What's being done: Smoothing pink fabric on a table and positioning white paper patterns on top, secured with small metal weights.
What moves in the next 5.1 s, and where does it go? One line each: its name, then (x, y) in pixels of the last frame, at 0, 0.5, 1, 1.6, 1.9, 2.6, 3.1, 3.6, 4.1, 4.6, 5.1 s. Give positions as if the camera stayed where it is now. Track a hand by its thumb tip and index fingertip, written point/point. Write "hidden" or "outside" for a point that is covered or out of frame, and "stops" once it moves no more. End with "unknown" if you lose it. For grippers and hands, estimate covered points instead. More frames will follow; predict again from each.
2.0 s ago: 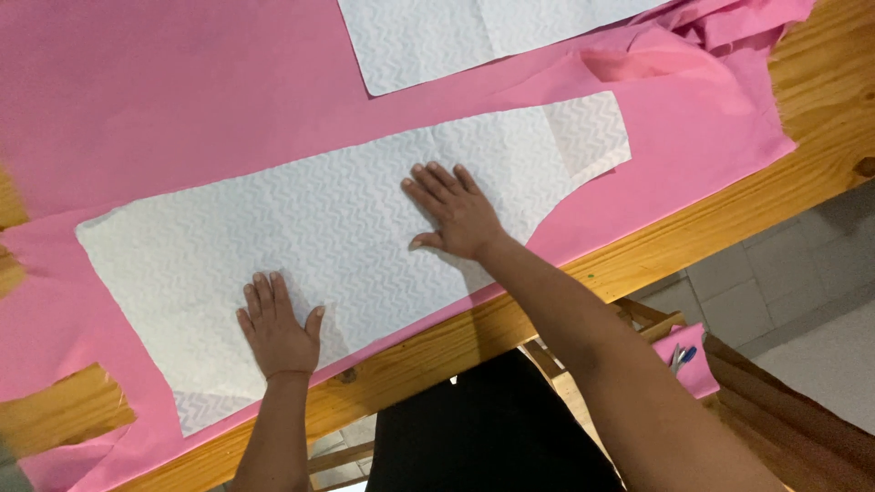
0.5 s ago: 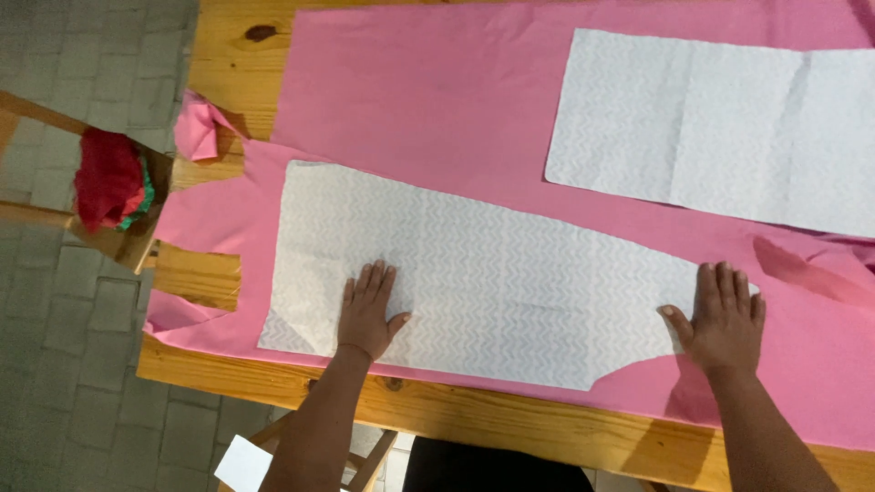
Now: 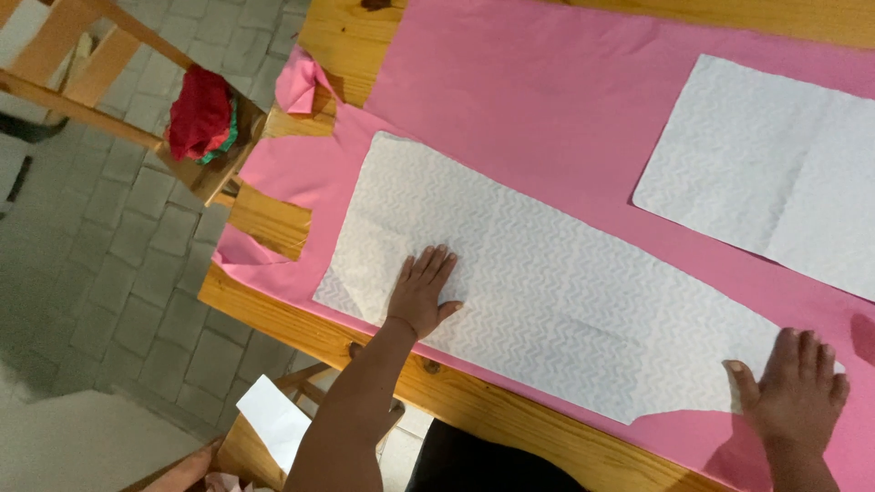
left hand: (463, 301)/(453, 255) (463, 301)/(453, 255) (462, 298)/(453, 254) (461, 299)/(453, 253) (457, 298)/(449, 250) (455, 298)/(447, 252) (457, 299)/(448, 255) (458, 301)/(449, 255) (408, 292)/(390, 248) (364, 286)/(341, 249) (354, 281)/(331, 252)
right hand: (730, 362)/(796, 330) (727, 360)/(790, 339) (726, 358)/(791, 339) (732, 358)/(793, 325) (723, 353)/(785, 320) (548, 338)/(598, 297) (574, 358)/(628, 325) (588, 357)/(641, 333) stops

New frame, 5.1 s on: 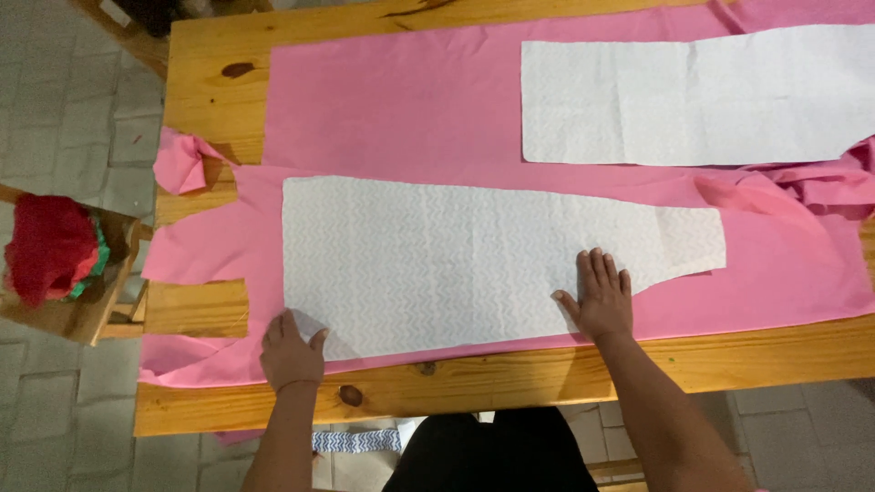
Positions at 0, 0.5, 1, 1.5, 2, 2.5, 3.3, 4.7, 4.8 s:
left hand: (323, 326)/(287, 310) (304, 339)/(269, 320) (304, 341)/(280, 315) (302, 342)/(278, 318) (302, 345)/(295, 328) (298, 363)/(306, 326) (306, 354)/(300, 329) (381, 304)/(338, 281) (368, 307)/(324, 287)

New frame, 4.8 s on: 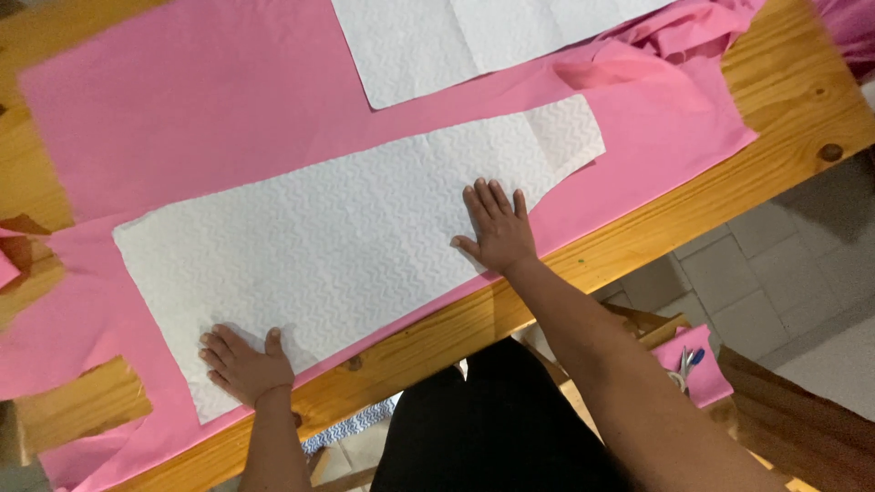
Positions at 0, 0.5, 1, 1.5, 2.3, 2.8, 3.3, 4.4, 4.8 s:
left hand: (274, 327)/(217, 327) (253, 354)/(192, 358) (383, 300)/(335, 262) (402, 285)/(362, 245) (433, 250)/(404, 214) stops
right hand: (449, 239)/(466, 189) (450, 238)/(467, 188) (450, 241)/(467, 190) (448, 243)/(465, 191) (444, 235)/(447, 179) (526, 161)/(538, 106) (563, 134)/(577, 89) (500, 271)/(485, 281) (504, 273)/(486, 281)

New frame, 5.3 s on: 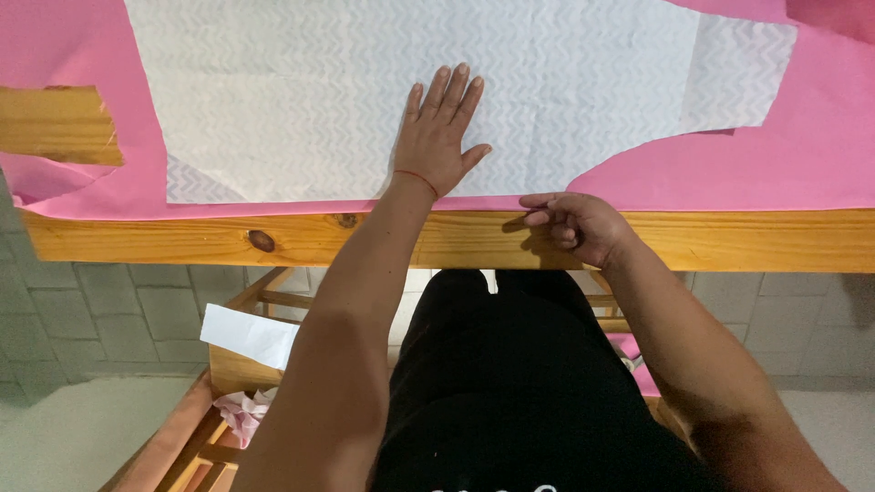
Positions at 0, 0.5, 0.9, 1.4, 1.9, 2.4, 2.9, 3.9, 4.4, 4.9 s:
right hand: (548, 205)/(523, 202) (553, 195)/(528, 197) (551, 175)/(565, 120) (539, 179)/(563, 117) (539, 184)/(564, 120) (539, 184)/(565, 121) (540, 178)/(563, 119) stops

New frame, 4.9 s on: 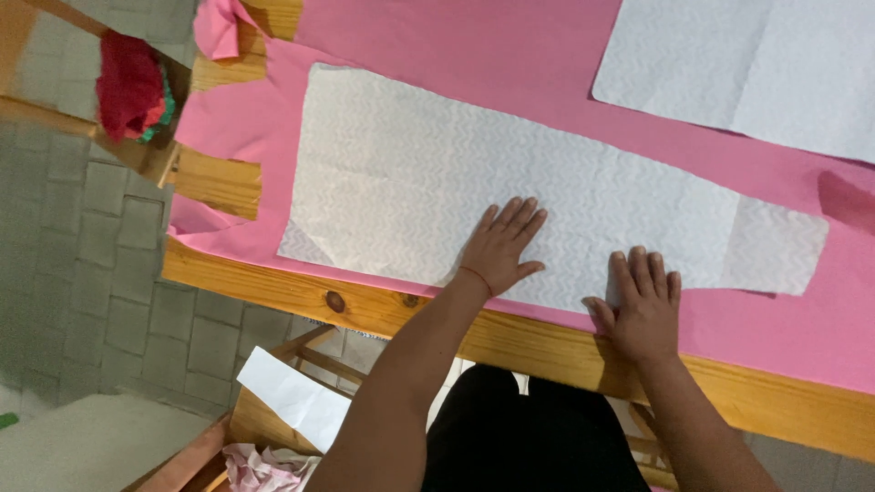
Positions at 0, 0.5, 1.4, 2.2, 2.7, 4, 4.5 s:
right hand: (588, 299)/(615, 255) (601, 303)/(585, 295) (578, 317)/(559, 314) (579, 318)/(560, 314) (578, 264)/(599, 236) (632, 247)/(666, 199) (553, 247)/(576, 203)

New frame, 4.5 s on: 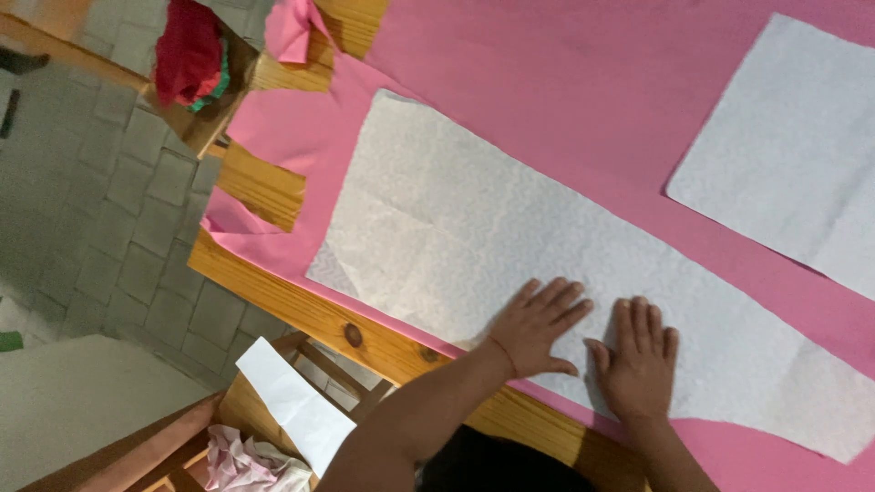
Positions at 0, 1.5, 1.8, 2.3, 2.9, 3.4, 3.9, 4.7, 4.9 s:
left hand: (577, 374)/(590, 303) (479, 208)/(453, 143) (565, 341)/(557, 282) (421, 279)/(399, 232) (366, 259)/(347, 217) (508, 346)/(539, 316) (490, 376)/(535, 367) (512, 380)/(553, 338) (564, 328)/(588, 282)
right hand: (590, 341)/(624, 302) (579, 340)/(613, 303) (574, 341)/(604, 306) (580, 349)/(610, 310) (576, 344)/(615, 305) (577, 344)/(615, 306) stops

